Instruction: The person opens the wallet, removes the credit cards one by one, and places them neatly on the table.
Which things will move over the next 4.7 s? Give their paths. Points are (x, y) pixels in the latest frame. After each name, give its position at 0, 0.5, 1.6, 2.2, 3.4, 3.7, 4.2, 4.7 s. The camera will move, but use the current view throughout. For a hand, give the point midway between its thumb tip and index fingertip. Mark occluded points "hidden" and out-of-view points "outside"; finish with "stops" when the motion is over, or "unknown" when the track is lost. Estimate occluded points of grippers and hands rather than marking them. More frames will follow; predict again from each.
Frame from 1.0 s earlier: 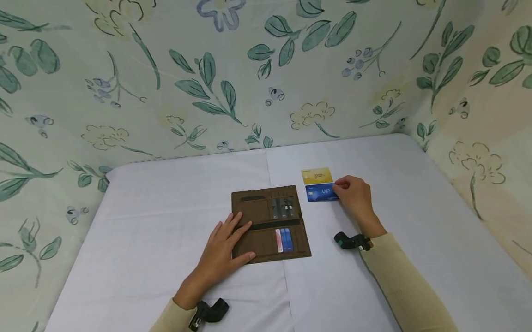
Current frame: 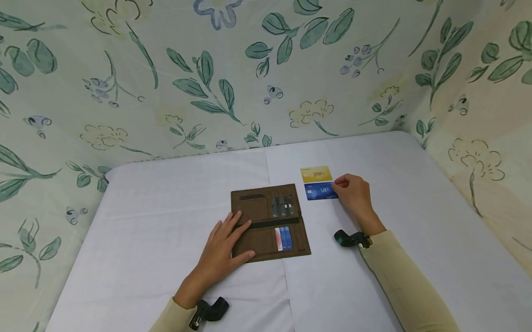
right hand: (340, 184) (339, 184) (311, 199) (305, 214) (294, 232) stops

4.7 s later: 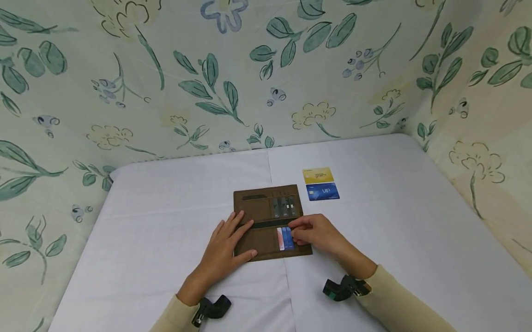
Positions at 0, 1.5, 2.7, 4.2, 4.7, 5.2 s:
right hand: (294, 231) (294, 231) (295, 231) (303, 228) (306, 227) (309, 226)

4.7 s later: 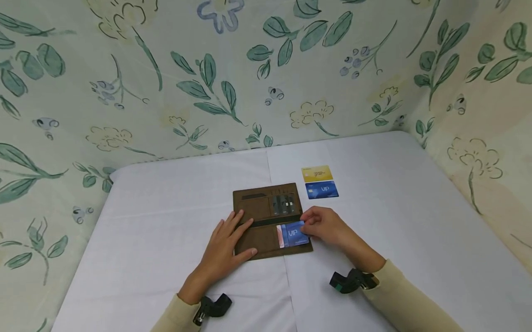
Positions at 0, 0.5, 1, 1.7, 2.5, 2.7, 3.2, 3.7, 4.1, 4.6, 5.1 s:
blue VIP card: (296, 233) (297, 231) (303, 228) (324, 208) stops
right hand: (305, 226) (308, 224) (316, 216) (338, 199) (347, 201) (346, 201) stops

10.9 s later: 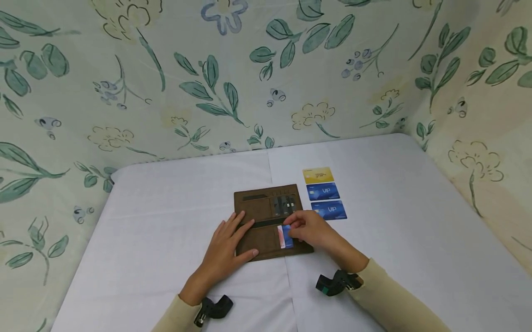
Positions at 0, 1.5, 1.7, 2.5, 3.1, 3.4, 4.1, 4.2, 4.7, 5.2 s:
blue VIP card: (288, 236) (292, 233) (293, 232) (297, 230) (307, 220) (306, 217) (323, 224) (325, 227) (332, 229) (334, 230)
right hand: (291, 230) (298, 224) (299, 222) (306, 218) (319, 205) (322, 203) (339, 210) (342, 212) (351, 217) (353, 220)

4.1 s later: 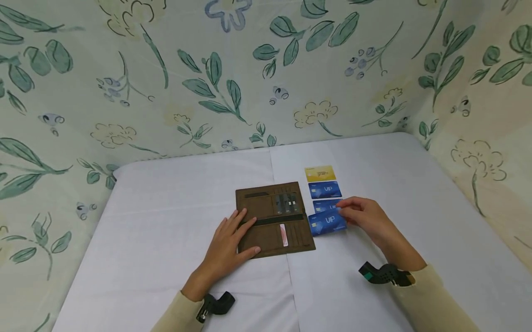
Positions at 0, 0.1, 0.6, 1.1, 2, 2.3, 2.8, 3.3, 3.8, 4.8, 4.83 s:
blue VIP card: (327, 221) (329, 224) (338, 226) (340, 225) (339, 225) (340, 226) stops
right hand: (342, 208) (344, 210) (353, 216) (355, 219) (357, 220) (357, 220) (357, 220) (346, 223) (324, 229) (294, 227) (294, 227)

